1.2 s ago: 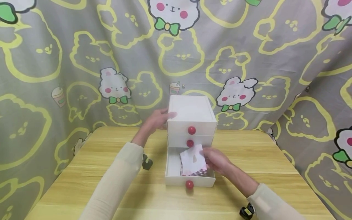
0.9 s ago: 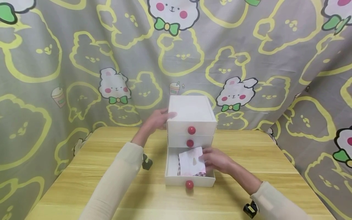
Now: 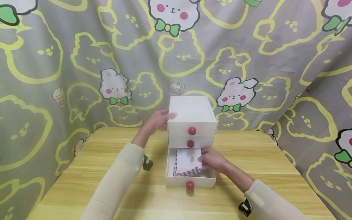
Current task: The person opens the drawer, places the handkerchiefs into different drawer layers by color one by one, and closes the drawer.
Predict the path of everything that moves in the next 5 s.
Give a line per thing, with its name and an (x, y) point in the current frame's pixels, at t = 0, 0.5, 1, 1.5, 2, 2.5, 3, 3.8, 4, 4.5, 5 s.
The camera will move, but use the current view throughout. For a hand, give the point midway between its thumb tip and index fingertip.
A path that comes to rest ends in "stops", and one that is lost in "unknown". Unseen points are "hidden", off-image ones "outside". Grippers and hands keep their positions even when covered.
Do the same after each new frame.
white drawer with red knob: (190, 171) (190, 171) (190, 171) (190, 171) (190, 171) (190, 171) (191, 171) (190, 166) (190, 165) (190, 163) (190, 158)
right hand: (198, 160) (197, 158) (201, 157) (198, 157) (192, 181) (193, 192) (189, 188) (189, 178) (189, 178) (189, 175) (189, 166)

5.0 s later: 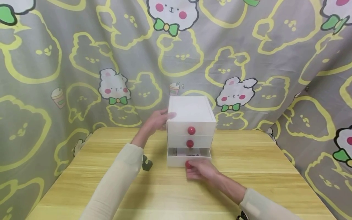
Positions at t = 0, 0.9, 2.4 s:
right hand: (188, 165) (188, 157) (189, 156)

